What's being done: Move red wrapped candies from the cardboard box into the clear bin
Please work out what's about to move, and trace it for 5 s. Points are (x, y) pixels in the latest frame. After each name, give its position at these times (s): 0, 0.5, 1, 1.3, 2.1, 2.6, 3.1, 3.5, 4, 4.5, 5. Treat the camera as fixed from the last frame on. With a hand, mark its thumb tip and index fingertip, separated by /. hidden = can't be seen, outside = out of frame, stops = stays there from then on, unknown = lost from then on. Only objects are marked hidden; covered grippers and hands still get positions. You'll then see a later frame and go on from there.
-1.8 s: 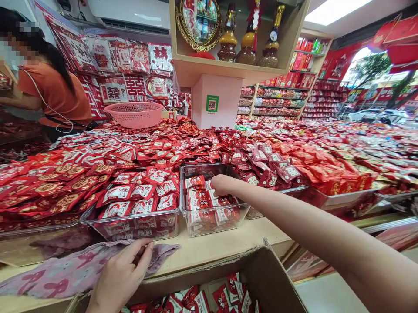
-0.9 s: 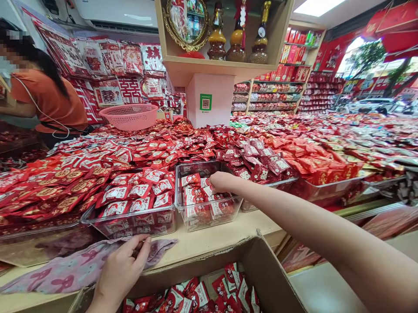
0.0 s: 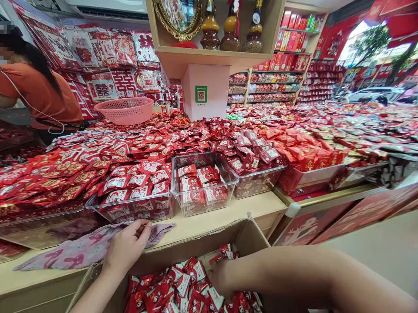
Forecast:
red and white wrapped candy: hidden (188, 284) (188, 249) (184, 250) (186, 243) (203, 163) (203, 169) (201, 169) (206, 169) stops
left hand: (149, 227)/(149, 226) (159, 241)/(162, 232) (177, 239)/(183, 253) (170, 236)/(170, 219) (170, 239)/(170, 229) (142, 233)/(145, 226) (141, 233)/(144, 227) (142, 233)/(144, 227) stops
right hand: (226, 301)/(219, 296) (206, 297)/(207, 285) (190, 241)/(191, 258) (191, 265)/(180, 244) (196, 233)/(199, 235) (207, 158)/(205, 157) (205, 163)/(205, 163) (205, 164)/(205, 164) (190, 210)/(187, 216) outside/(196, 293) (183, 293)/(178, 282)

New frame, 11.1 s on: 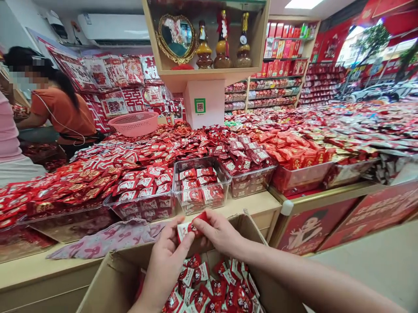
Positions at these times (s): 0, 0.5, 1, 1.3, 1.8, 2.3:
red and white wrapped candy: (191, 228) (189, 240) (188, 177) (186, 178) stops
left hand: (188, 236)/(182, 218) (174, 238)/(177, 226) (158, 234)/(162, 228) stops
right hand: (192, 224)/(194, 230) (194, 225)/(200, 236) (189, 178)/(190, 177) (189, 182)/(192, 180) (189, 182)/(188, 177) (186, 182)/(187, 177)

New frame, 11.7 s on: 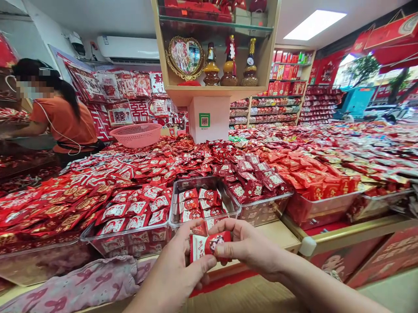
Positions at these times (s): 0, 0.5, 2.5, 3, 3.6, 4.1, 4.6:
red and white wrapped candy: (210, 246) (210, 193) (211, 198) stops
red and white wrapped candy: hidden hidden hidden outside (209, 258) (204, 241) (217, 282)
open cardboard box: (232, 297) (237, 307) outside outside stops
left hand: (215, 255)/(203, 222) (211, 304)/(214, 278) (214, 299)/(216, 283) (197, 235)/(217, 261) (206, 232)/(206, 246) (207, 229)/(197, 221) (226, 277)/(213, 234)
right hand: (215, 251)/(212, 238) (212, 198)/(211, 189) unknown

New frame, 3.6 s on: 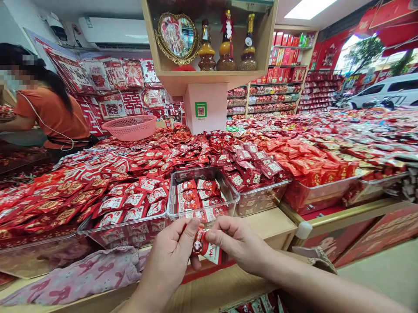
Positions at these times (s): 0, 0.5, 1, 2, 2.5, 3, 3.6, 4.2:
red and white wrapped candy: (206, 245) (201, 229) (215, 267) (197, 200) (193, 203) stops
open cardboard box: (219, 291) (219, 291) (219, 291) (226, 297) (222, 304) outside outside outside
left hand: (203, 221)/(203, 235) (204, 218)/(194, 211) (224, 262)/(211, 222) (218, 277)/(217, 273) (218, 277)/(220, 271) (220, 274)/(220, 272) stops
right hand: (206, 233)/(216, 245) (208, 235)/(215, 249) (210, 244)/(211, 251) (203, 209)/(199, 206) (200, 212)/(197, 211) unknown

